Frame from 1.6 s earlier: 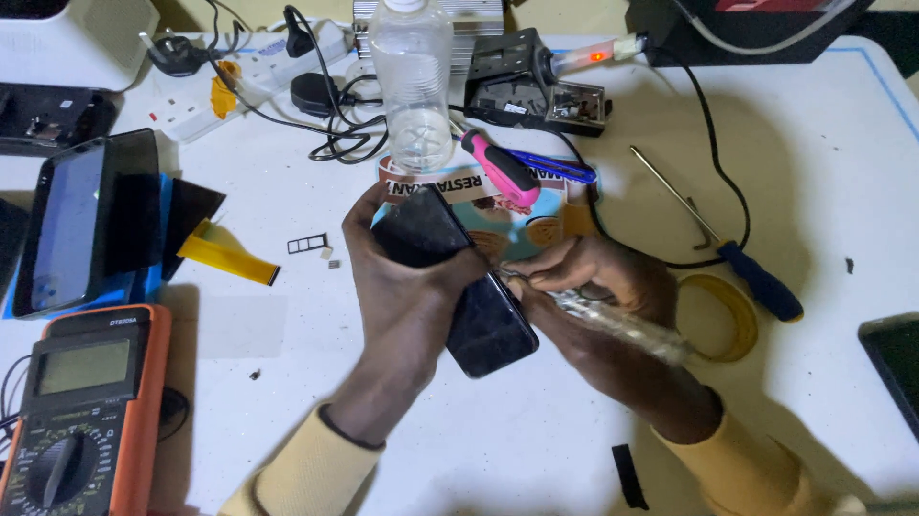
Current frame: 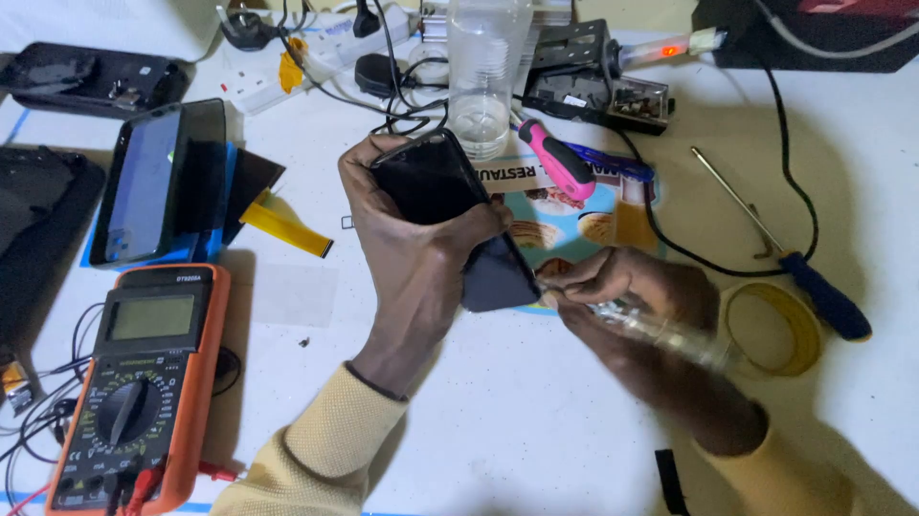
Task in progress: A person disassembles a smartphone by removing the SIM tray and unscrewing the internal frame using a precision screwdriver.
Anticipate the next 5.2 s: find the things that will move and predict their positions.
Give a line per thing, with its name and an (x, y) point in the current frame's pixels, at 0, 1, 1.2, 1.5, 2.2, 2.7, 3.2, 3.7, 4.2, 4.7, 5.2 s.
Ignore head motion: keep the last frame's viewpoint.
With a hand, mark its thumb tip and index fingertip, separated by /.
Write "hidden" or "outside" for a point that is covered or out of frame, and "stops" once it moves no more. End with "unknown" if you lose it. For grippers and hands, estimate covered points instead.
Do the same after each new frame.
black smartphone: (457, 222) (438, 220) (446, 215) (447, 215) (426, 206) (435, 209) (437, 196) (559, 254) (576, 272) (566, 272) (560, 268)
clear-handled tester screwdriver: (646, 327) (672, 346) (678, 346) (677, 345) (614, 389) (610, 397) (667, 320) (745, 285) (751, 289) (801, 246) (809, 246)
left hand: (500, 214)/(409, 150) (442, 189)/(374, 154) (446, 168)/(431, 152) (477, 178)/(432, 163) (483, 194)/(388, 173) (487, 194)/(404, 180) (485, 184)/(426, 151) (618, 279)/(551, 171) (629, 296)/(575, 192) (585, 304)/(574, 182) (585, 300)/(595, 189)
right hand: (545, 301)/(573, 300) (550, 302)/(607, 314) (567, 294)/(611, 311) (557, 294)/(611, 311) (549, 296)/(561, 316) (555, 305)/(559, 316) (559, 281)/(582, 270) (676, 219)/(616, 200) (664, 225)/(619, 201) (767, 201)/(686, 200) (698, 229)/(688, 212)

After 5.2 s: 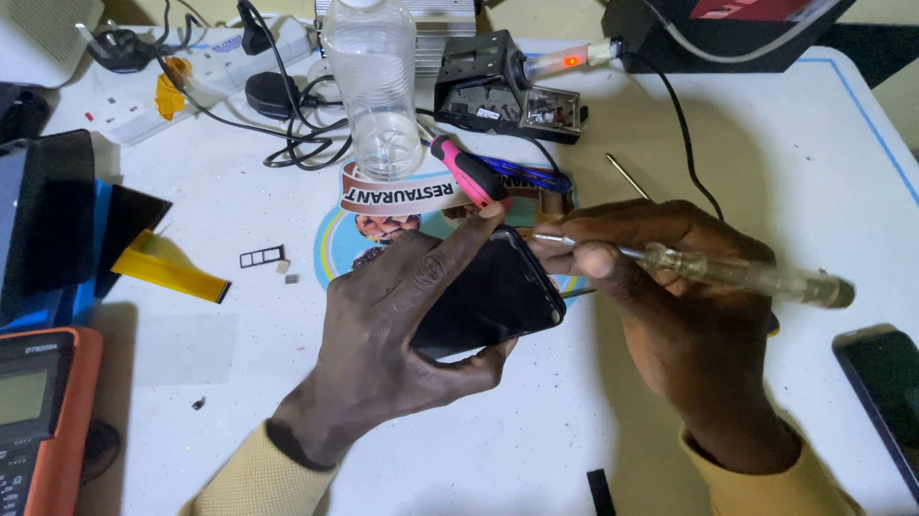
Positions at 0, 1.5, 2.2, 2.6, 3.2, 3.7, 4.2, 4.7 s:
black smartphone: (467, 298) (472, 312) (466, 298) (470, 261) (371, 253) (376, 253) (369, 250) (358, 248)
clear-handled tester screwdriver: (696, 267) (628, 367) (717, 250) (647, 287) (580, 334) (589, 348) (576, 351) (543, 364)
left hand: (501, 327)/(489, 215) (494, 332)/(504, 226) (485, 330)/(487, 232) (494, 295)/(451, 188) (396, 220)/(374, 192) (400, 221)/(355, 207) (402, 217)/(337, 216) (401, 224)/(311, 225)
right hand: (590, 254)/(584, 234) (536, 258)/(577, 298) (608, 248)/(642, 230) (533, 257)/(542, 280) (492, 303)/(472, 288) (488, 306)/(537, 314) (481, 298)/(520, 319) (471, 308)/(504, 316)

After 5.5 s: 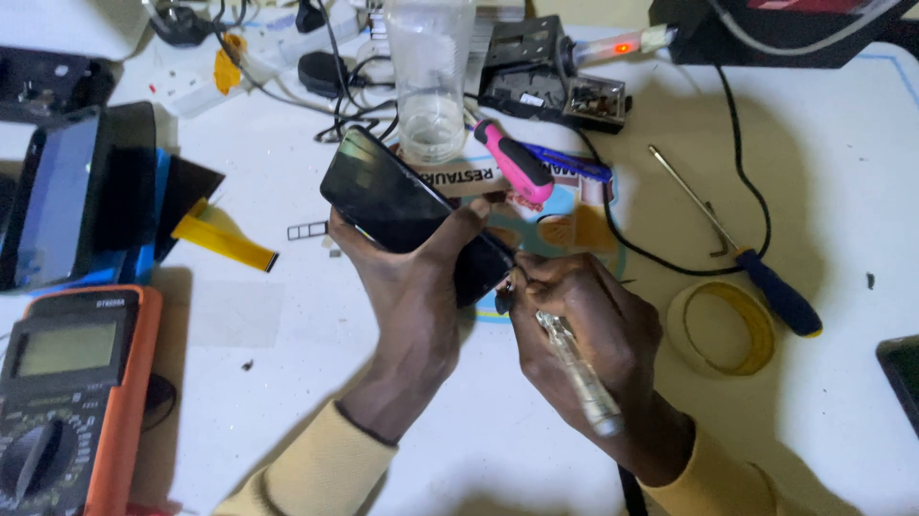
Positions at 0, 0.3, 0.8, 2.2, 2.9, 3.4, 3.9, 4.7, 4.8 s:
black smartphone: (416, 215) (429, 202) (444, 202) (478, 202) (506, 220) (496, 219) (501, 225) (516, 238) (514, 242)
clear-handled tester screwdriver: (567, 358) (618, 321) (629, 306) (599, 311) (686, 285) (652, 304) (673, 272) (673, 295) (643, 309)
left hand: (476, 208)/(372, 183) (504, 234)/(387, 185) (524, 265)/(413, 146) (556, 251)/(401, 136) (558, 304)/(504, 137) (557, 278)/(452, 135) (544, 303)/(463, 149) (546, 312)/(465, 161) (555, 302)/(460, 168)
right hand: (508, 274)/(533, 305) (529, 276)/(568, 294) (536, 289)/(573, 294) (539, 259)/(561, 278) (584, 239)/(626, 252) (562, 243)/(598, 259) (569, 244)/(615, 255) (587, 219)/(620, 242) (579, 220)/(607, 248)

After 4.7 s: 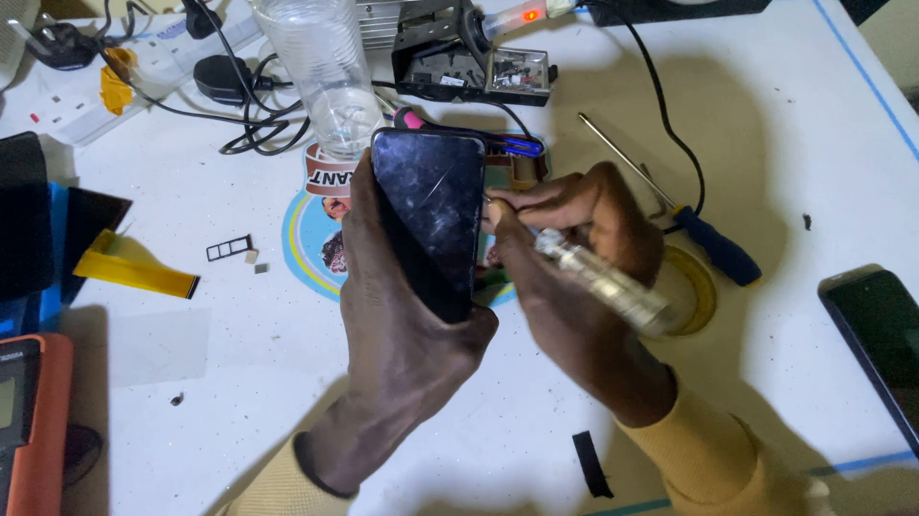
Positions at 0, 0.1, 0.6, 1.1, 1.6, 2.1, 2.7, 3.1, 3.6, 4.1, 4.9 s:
black smartphone: (431, 229) (431, 234) (439, 232) (426, 248) (449, 263) (397, 246) (387, 235) (280, 208) (261, 194) (321, 214) (363, 253)
black phone back cover: hidden hidden hidden hidden (482, 294) (460, 279) (462, 277) (452, 243) (322, 273) (169, 307) (169, 307)
clear-handled tester screwdriver: (586, 269) (561, 288) (589, 285) (641, 233) (620, 216) (629, 207) (637, 212) (619, 204) (440, 244) (476, 210) hidden
green precision screwdriver: hidden hidden hidden (517, 271) (517, 271) (517, 271) (517, 271) (517, 271) (517, 271) (517, 271) (565, 183)
left hand: (474, 301)/(364, 155) (484, 290)/(361, 163) (493, 300)/(371, 160) (433, 325)/(445, 180) (454, 324)/(462, 177) (388, 251)/(414, 225) (376, 231)/(402, 221) (237, 169)/(349, 134) (220, 169)/(317, 105) (205, 160)/(391, 146) (288, 199)/(433, 190)
right hand: (493, 201)/(527, 221) (486, 203)/(516, 229) (494, 204)/(524, 224) (534, 192)/(569, 181) (541, 179)/(504, 162) (535, 175)/(505, 163) (537, 181)/(520, 157) (529, 181)/(518, 156) (383, 233)/(378, 230) (487, 236)/(488, 202) (482, 252)/(473, 215)

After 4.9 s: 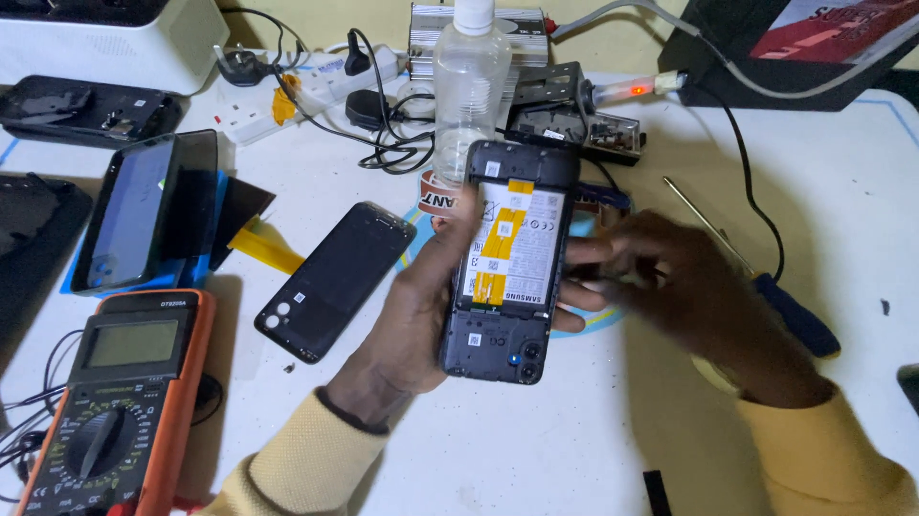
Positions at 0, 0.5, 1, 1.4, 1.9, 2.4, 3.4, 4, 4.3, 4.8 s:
black smartphone: (510, 261) (523, 277) (483, 251) (577, 309) (433, 199) (435, 203) (443, 208) (445, 208) (443, 211) (452, 213)
green precision screwdriver: (679, 231) (730, 173) (570, 242) (663, 190) (608, 256) (530, 305) (524, 296) (544, 295) (528, 301) (551, 298)
left hand: (468, 207)/(572, 219) (551, 245)/(582, 243) (456, 194)/(496, 196) (508, 220)/(611, 281) (367, 159)/(489, 161) (368, 165)/(500, 167) (389, 174)/(492, 189) (390, 176)/(497, 195) (389, 179)/(497, 195) (398, 183)/(502, 198)
right hand: (585, 281)/(575, 249) (782, 158)/(788, 176) (551, 302)/(557, 223) (633, 233)/(657, 179) (601, 265)/(613, 241) (540, 319)/(530, 294) (543, 303)/(531, 296) (551, 297)/(533, 278) (545, 298)/(540, 314) (556, 297)/(545, 293)

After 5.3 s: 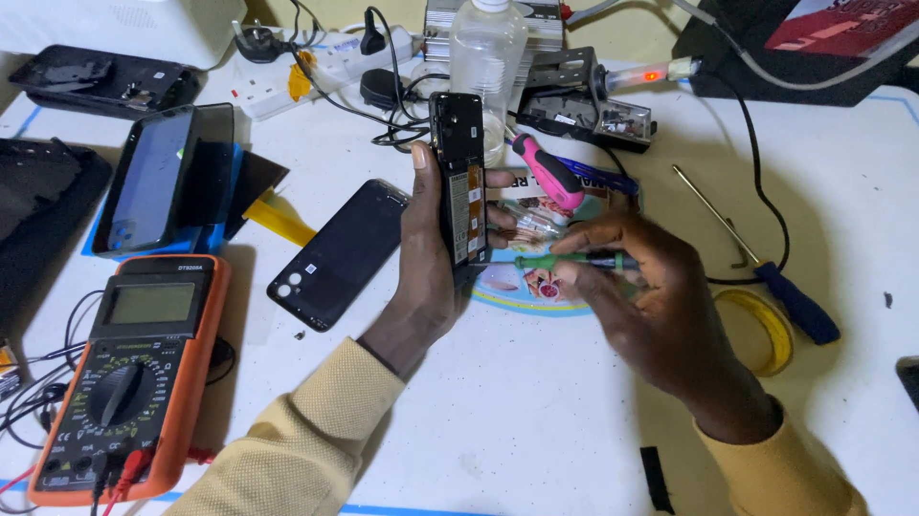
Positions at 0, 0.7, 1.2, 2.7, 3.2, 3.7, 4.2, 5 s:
black smartphone: (462, 186) (451, 183) (407, 183) (445, 186) (454, 196) stops
black phone back cover: (340, 255) (340, 255) (305, 277) (515, 258) stops
green precision screwdriver: (560, 261) (580, 257) (612, 235) (623, 211) (525, 304) (519, 299) (532, 295) (563, 287)
left hand: (413, 155)/(507, 168) (396, 145)/(500, 164) (414, 123)/(430, 175) (477, 167)/(489, 185) (396, 121)/(524, 146) (402, 121)/(524, 145) (414, 123)/(497, 133) (419, 130)/(497, 139)
right hand: (572, 263)/(568, 261) (575, 268)/(569, 251) (609, 245)/(616, 223) (630, 209)/(631, 205) (526, 310)/(530, 290) (523, 304)/(525, 288) (545, 291)/(547, 299) (541, 305)/(549, 270)

